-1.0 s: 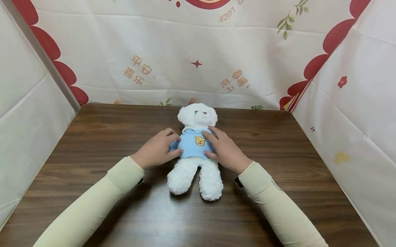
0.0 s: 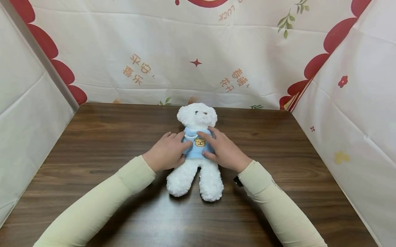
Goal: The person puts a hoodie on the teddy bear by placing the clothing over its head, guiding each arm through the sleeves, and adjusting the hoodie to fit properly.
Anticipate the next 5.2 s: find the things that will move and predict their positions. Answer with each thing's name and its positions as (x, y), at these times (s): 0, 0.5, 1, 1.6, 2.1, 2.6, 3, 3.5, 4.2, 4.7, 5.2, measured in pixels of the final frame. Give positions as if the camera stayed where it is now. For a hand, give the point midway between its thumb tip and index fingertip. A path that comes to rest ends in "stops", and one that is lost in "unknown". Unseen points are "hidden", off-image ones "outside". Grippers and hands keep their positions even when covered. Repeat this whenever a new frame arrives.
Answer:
left hand: (192, 151) (194, 145) (193, 145) (191, 143) (184, 142) (189, 145) (190, 143) (188, 145) (171, 150) (180, 147) (184, 147)

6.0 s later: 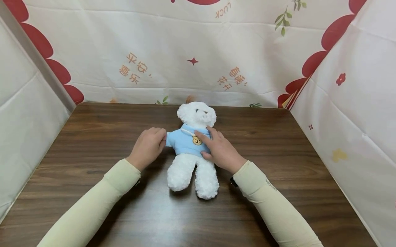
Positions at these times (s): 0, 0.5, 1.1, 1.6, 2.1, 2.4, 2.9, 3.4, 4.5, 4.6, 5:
left hand: (168, 139) (179, 145) (177, 141) (175, 143) (176, 144) (175, 144) (164, 138) (163, 136) (170, 139) (169, 139) (160, 137)
right hand: (204, 142) (202, 142) (199, 140) (198, 141) (198, 142) (197, 143) (199, 144) (198, 145) (196, 140) stops

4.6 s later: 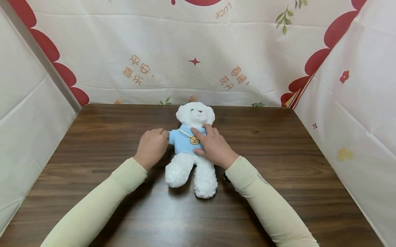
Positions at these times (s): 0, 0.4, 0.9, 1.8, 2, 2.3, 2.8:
left hand: (171, 138) (163, 136) (173, 136) (171, 142) (170, 144) (169, 144) (159, 142)
right hand: (199, 140) (199, 140) (200, 138) (225, 144) (226, 146) (230, 144) (239, 139)

